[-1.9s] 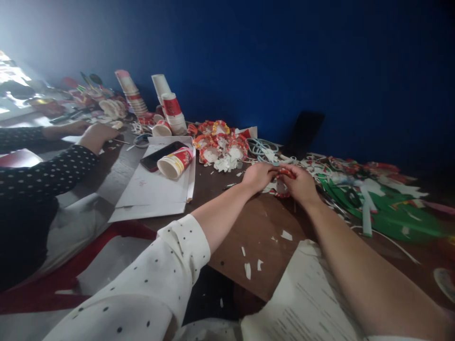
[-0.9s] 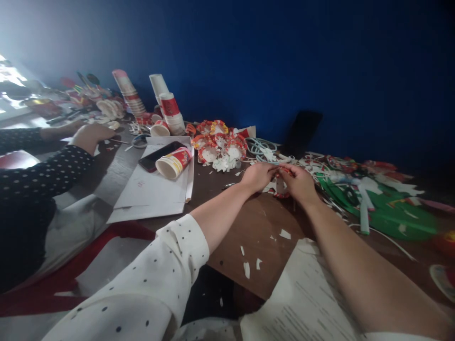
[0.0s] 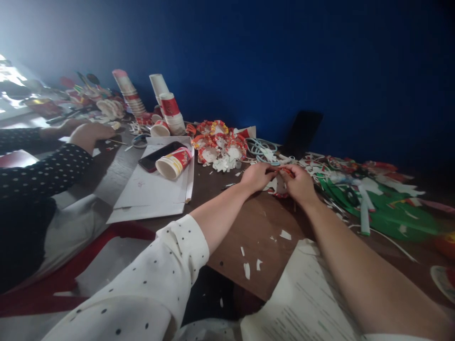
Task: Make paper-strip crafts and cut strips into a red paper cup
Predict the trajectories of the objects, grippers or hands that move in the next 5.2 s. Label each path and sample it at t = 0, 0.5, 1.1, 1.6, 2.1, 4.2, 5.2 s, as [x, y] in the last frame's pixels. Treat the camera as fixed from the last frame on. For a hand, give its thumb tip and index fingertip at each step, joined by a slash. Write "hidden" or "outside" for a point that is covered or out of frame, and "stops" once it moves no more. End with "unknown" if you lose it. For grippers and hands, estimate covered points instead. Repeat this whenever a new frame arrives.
red and white paper cup flower craft: [277, 184] [277, 184] [277, 184] [278, 175] [279, 173] [279, 178] [278, 182]
left hand: [276, 173]/[276, 171] [275, 172]/[277, 171] [276, 174]/[275, 173] [272, 167]/[270, 168] [274, 166]/[272, 166] [275, 167]/[277, 153] [272, 166]/[276, 163]
right hand: [281, 171]/[278, 167] [280, 172]/[276, 169] [278, 171]/[276, 168] [294, 159]/[287, 157] unknown

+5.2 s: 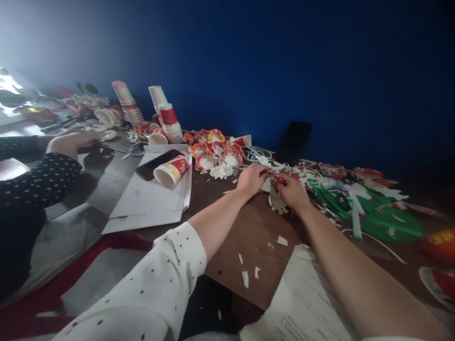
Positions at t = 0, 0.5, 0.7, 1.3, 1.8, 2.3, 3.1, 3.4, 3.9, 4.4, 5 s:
red and white paper cup flower craft: [274, 189] [274, 191] [274, 190] [277, 175] [277, 176] [276, 177] [277, 181] [277, 180] [277, 183] [274, 175] [274, 175]
left hand: [268, 173]/[271, 170] [268, 174]/[271, 170] [266, 173]/[269, 169] [268, 163]/[263, 158] [273, 175]/[271, 174] [271, 174]/[270, 175] [274, 177]/[273, 177] [274, 177]/[274, 177] [275, 180]/[273, 180] [270, 175]/[269, 176] [269, 173]/[267, 174]

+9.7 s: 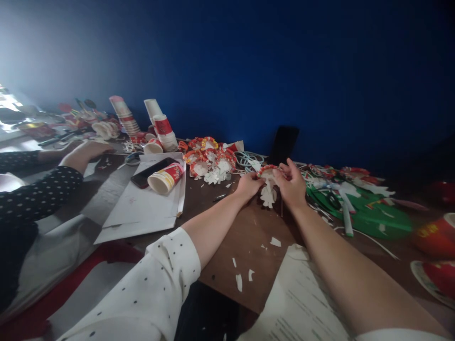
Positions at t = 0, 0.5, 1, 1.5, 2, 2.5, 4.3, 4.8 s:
red and white paper cup flower craft: [269, 184] [265, 174] [265, 175] [266, 177] [267, 176] [272, 174] [268, 173] [272, 172]
left hand: [266, 179]/[264, 181] [258, 174]/[258, 175] [261, 175]/[259, 175] [261, 176]/[259, 176] [263, 178]/[261, 175] [261, 174]/[259, 174] [262, 177]/[262, 168] [267, 181]/[265, 182]
right hand: [274, 170]/[285, 159] [268, 175]/[264, 176] [270, 175]/[267, 174] [272, 174]/[270, 173] unknown

